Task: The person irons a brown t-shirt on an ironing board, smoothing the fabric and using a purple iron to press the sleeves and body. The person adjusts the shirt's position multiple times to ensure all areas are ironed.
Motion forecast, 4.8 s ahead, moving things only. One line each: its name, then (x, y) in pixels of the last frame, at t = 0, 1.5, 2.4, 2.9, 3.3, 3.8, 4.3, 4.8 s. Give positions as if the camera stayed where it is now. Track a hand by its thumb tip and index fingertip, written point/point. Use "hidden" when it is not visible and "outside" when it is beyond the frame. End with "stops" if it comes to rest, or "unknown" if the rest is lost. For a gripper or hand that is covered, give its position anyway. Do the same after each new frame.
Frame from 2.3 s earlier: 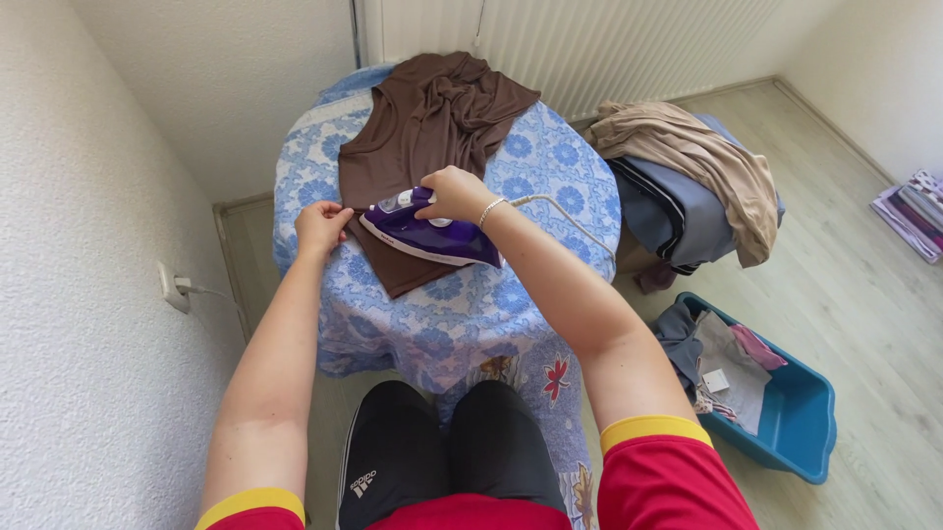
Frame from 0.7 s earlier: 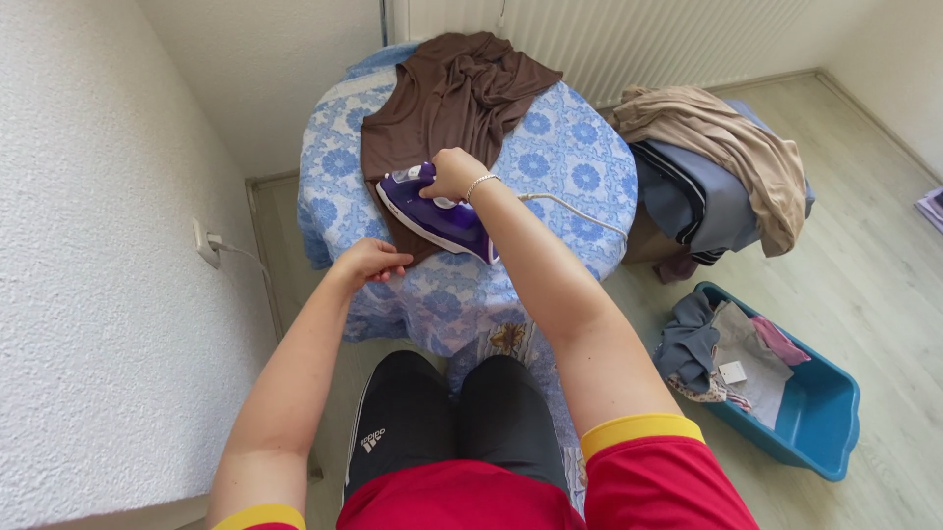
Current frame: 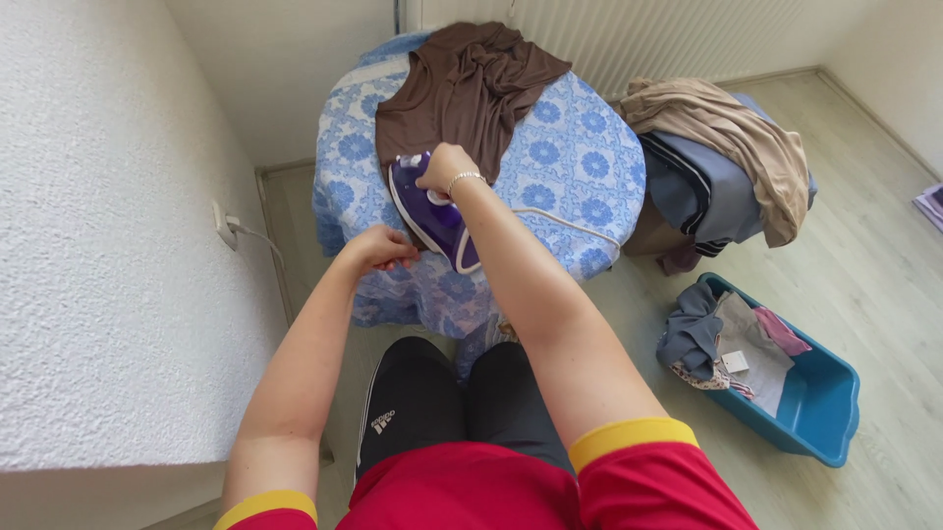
purple steam iron: (433, 213) (454, 186) (438, 180) (438, 184) (436, 180) (439, 181) (447, 199) (514, 202)
left hand: (416, 249)/(416, 254) (373, 172)/(372, 175) (361, 171)/(364, 176) (362, 175)/(360, 178) (400, 218)/(391, 234) (398, 233)/(388, 236) (381, 233)/(376, 236) (368, 204)/(368, 201)
right hand: (414, 185)/(436, 171) (439, 169)/(451, 158) (419, 169)/(432, 150) (422, 172)/(435, 155) (423, 170)/(436, 150) (429, 166)/(440, 151) (438, 188)/(444, 176) (506, 189)/(516, 175)

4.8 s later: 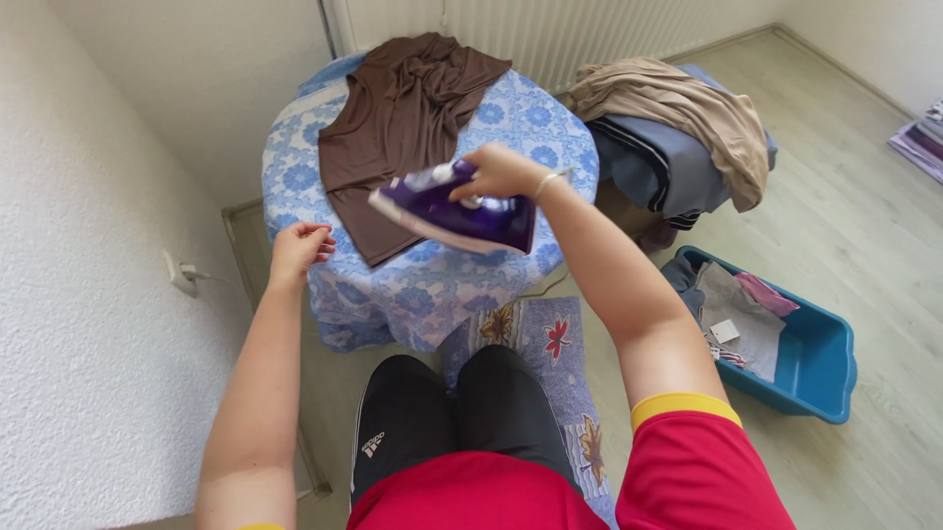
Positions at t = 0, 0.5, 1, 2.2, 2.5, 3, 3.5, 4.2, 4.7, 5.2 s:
purple steam iron: (457, 209) (547, 81) (547, 70) (532, 114) stops
brown t-shirt: (398, 132) (398, 132) (400, 131) (377, 138) (342, 154) (376, 137) (395, 166) (395, 168) (386, 215) outside
left hand: (328, 231)/(328, 227) (396, 205)/(398, 196) (440, 191)/(440, 187) (287, 168)/(306, 173) (222, 153)/(249, 153) (379, 55)/(379, 5) (372, 213)/(368, 218) (319, 195)/(322, 195) (331, 222)/(337, 217) outside
right hand: (451, 196)/(462, 181) (552, 89)/(568, 96) (548, 98)/(565, 104) (390, 183)/(422, 144) (386, 173)/(390, 173) (396, 145)/(389, 151) (400, 168)/(408, 171) (460, 165)/(456, 164) (436, 207)/(426, 194) outside

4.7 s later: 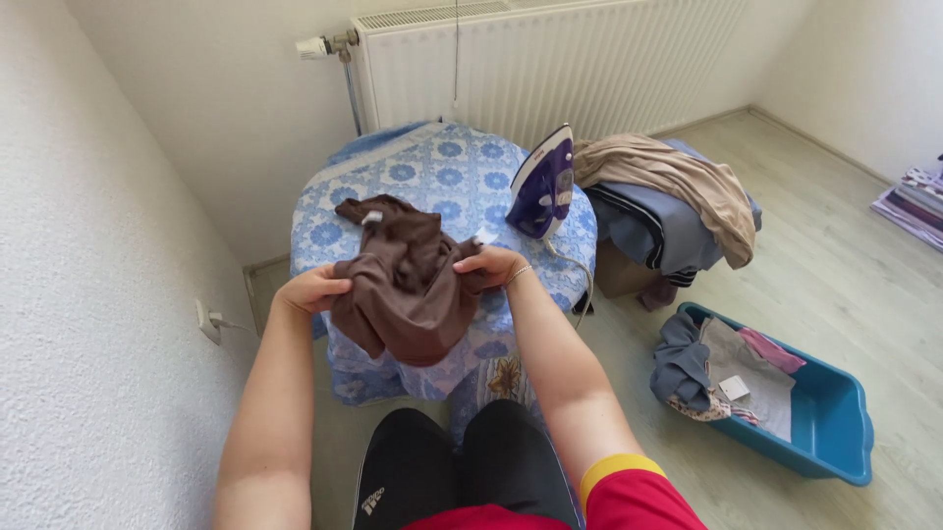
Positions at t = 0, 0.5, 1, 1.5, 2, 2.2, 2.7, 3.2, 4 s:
purple steam iron: (542, 185) (542, 185) (542, 185) (542, 185) (542, 185) (542, 185) (579, 159) (454, 252) (449, 245)
brown t-shirt: (404, 283) (376, 92) (406, 197) (422, 230) (426, 235) stops
left hand: (354, 289)/(359, 284) (291, 9)/(290, 8) (334, 196)/(331, 194) (333, 288)/(325, 290) (320, 308)/(293, 316) (322, 272)/(309, 269) (388, 269)/(371, 251) stops
right hand: (452, 275)/(443, 263) (440, 38)/(450, 26) (478, 183)/(484, 176) (529, 268)/(540, 267) (549, 303)/(569, 299) (551, 233)/(585, 223) (580, 174)/(596, 181) (429, 230)/(453, 225) (429, 236)/(450, 224)

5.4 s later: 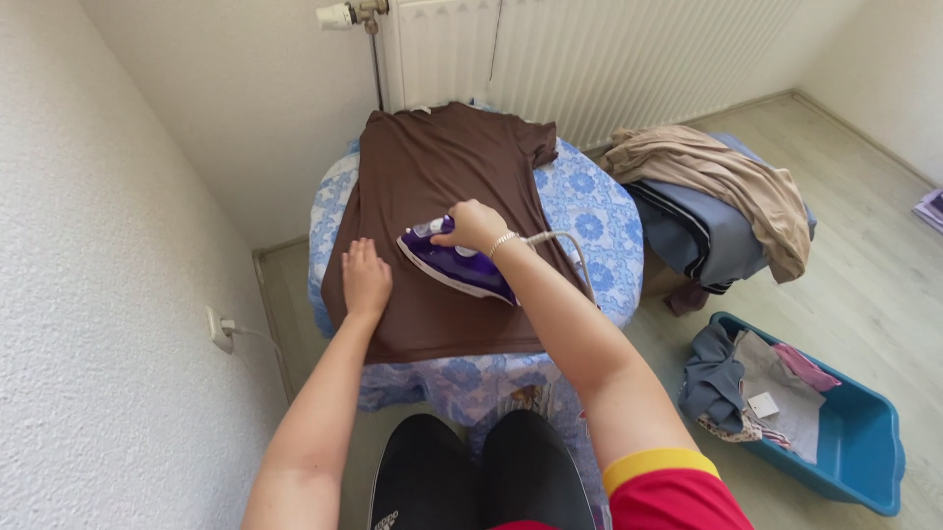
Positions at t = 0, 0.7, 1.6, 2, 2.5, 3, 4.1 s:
purple steam iron: (458, 262) (441, 259) (400, 242) (381, 234) (379, 236) (417, 262) (618, 190)
brown t-shirt: (445, 221) (445, 237) (442, 248) (443, 249) (433, 239) (438, 223) (461, 240)
left hand: (377, 260)/(370, 238) (364, 197)/(346, 209) (304, 186)/(308, 197) (309, 200)/(308, 204) (327, 265)/(309, 281) (312, 268)/(316, 275) (401, 270)/(396, 252)
right hand: (431, 241)/(455, 227) (415, 244)/(439, 230) (370, 227)/(396, 212) (351, 224)/(374, 206) (349, 222)/(372, 204) (393, 256)/(410, 233) (634, 177)/(643, 178)

